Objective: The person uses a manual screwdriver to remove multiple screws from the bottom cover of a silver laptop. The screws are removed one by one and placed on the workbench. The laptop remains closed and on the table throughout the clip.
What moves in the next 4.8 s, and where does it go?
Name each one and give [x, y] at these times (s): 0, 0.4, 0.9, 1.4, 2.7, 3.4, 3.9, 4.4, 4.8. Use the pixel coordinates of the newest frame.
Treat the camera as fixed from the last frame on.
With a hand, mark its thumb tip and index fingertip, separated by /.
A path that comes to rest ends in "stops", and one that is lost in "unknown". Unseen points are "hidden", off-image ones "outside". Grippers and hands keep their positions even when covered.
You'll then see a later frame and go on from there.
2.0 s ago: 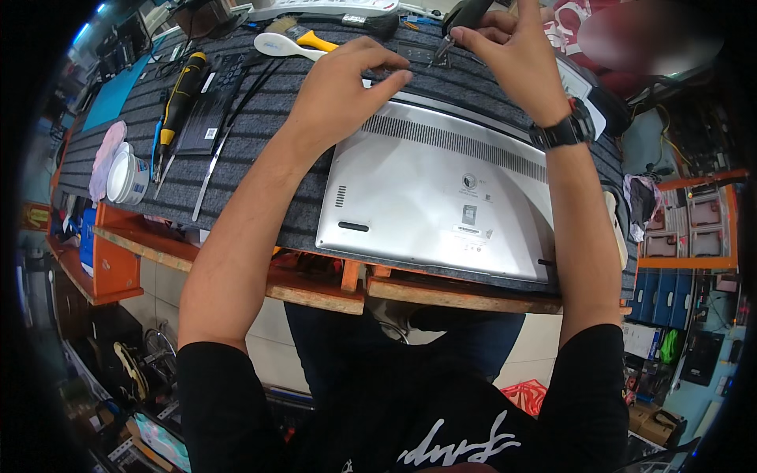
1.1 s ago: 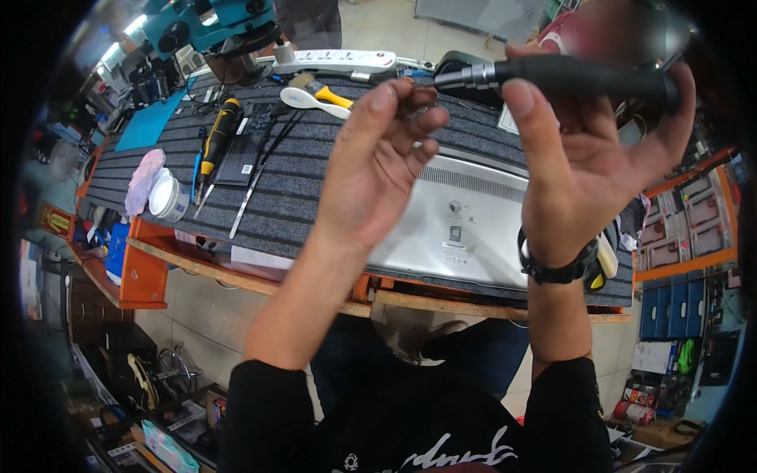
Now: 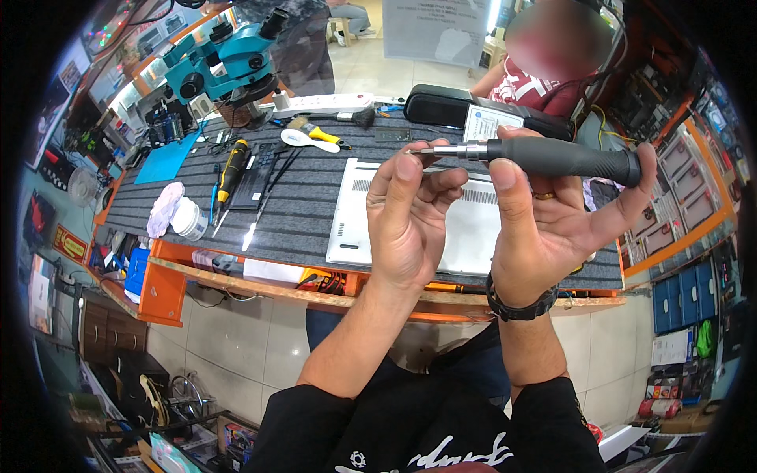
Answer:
dark grey screwdriver: [535, 155] [526, 143] [520, 143] [519, 131] [460, 125] stops
tiny metal screw: [409, 151] [419, 152] [425, 166] [445, 156] hidden hidden hidden hidden hidden
left hand: [391, 167]/[410, 142] [410, 167]/[419, 140] [417, 179]/[416, 164] [374, 157]/[383, 139] unknown
right hand: [498, 163]/[638, 143] [498, 154]/[616, 120] [490, 157]/[597, 107] [498, 147]/[575, 98] [454, 144]/[470, 90] [455, 145]/[470, 91] unknown

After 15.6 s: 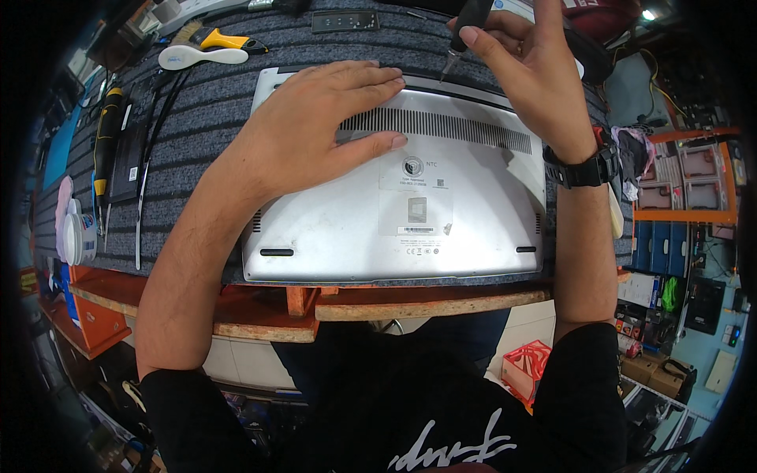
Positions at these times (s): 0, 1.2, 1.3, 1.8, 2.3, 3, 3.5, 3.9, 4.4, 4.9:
dark grey screwdriver: [473, 15] outside outside outside [546, 42] [615, 77] [618, 89] [622, 93] [613, 91] [616, 88]
tiny metal screw: hidden hidden hidden hidden [448, 116] [519, 78] [506, 83] [513, 98] stops
left hand: [390, 140]/[388, 85] [410, 323]/[392, 325] [413, 421]/[387, 414] [428, 418]/[430, 397] [425, 139]/[413, 103] [468, 67]/[463, 67] [455, 65]/[468, 91] [463, 81]/[470, 98] [481, 107]/[475, 95] [477, 89]/[479, 85]
right hand: [477, 34]/outside outside outside outside [536, 66]/outside [623, 101]/[670, 69] [609, 104]/[688, 90] [619, 109]/[691, 81] [612, 97]/[681, 73] [614, 103]/[690, 87]

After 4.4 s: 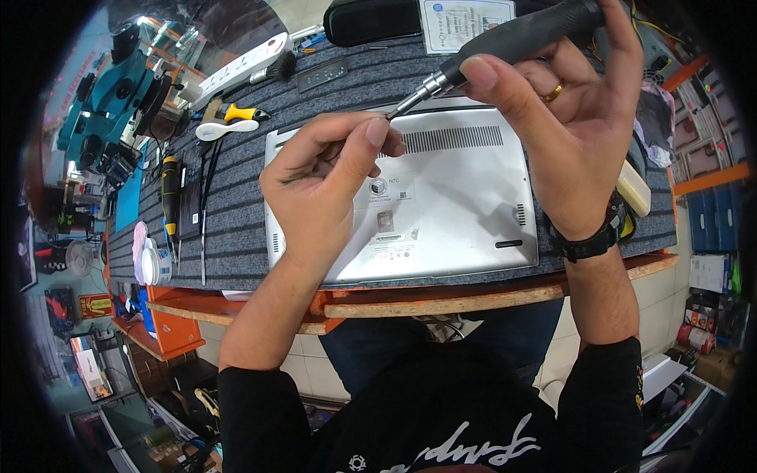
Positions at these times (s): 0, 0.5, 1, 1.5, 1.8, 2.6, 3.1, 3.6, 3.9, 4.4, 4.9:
dark grey screwdriver: [499, 46] [503, 41] [523, 37] [527, 42] [528, 42] [525, 42] [517, 44] [510, 44] [509, 42] stops
tiny metal screw: [387, 117] [384, 117] [495, 87] hidden hidden hidden hidden hidden hidden hidden hidden
left hand: [376, 130]/[380, 119] [356, 121]/[386, 108] [457, 217]/[447, 162] [449, 221]/[447, 162] stops
right hand: [483, 56]/outside [492, 60]/outside [525, 53]/outside [530, 46]/outside [532, 47]/outside [528, 47]/outside [522, 54]/outside [515, 57]/outside [509, 54]/outside [518, 56]/outside [507, 64]/outside

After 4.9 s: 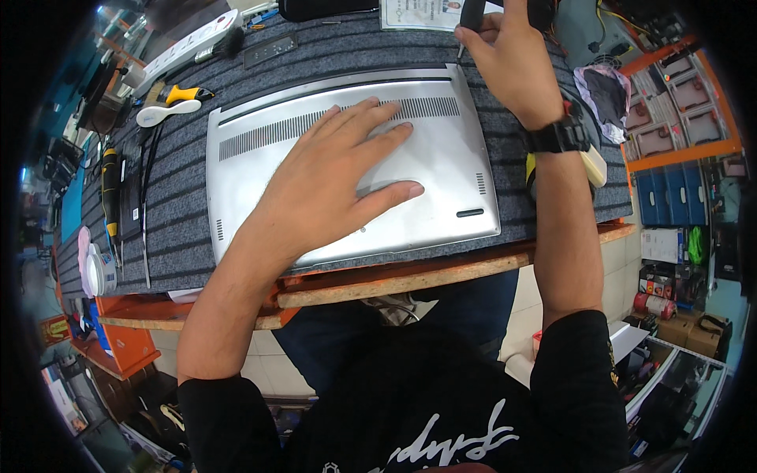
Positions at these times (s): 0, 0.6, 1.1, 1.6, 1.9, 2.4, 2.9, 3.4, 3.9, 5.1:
left hand: [407, 190]/[402, 133] [329, 87]/[310, 47] [285, 36]/[287, 30] [288, 39]/[292, 33] [287, 41]/[289, 34] [272, 22]/[271, 14] [239, 83]/[239, 75] [233, 89]/[234, 79] unknown

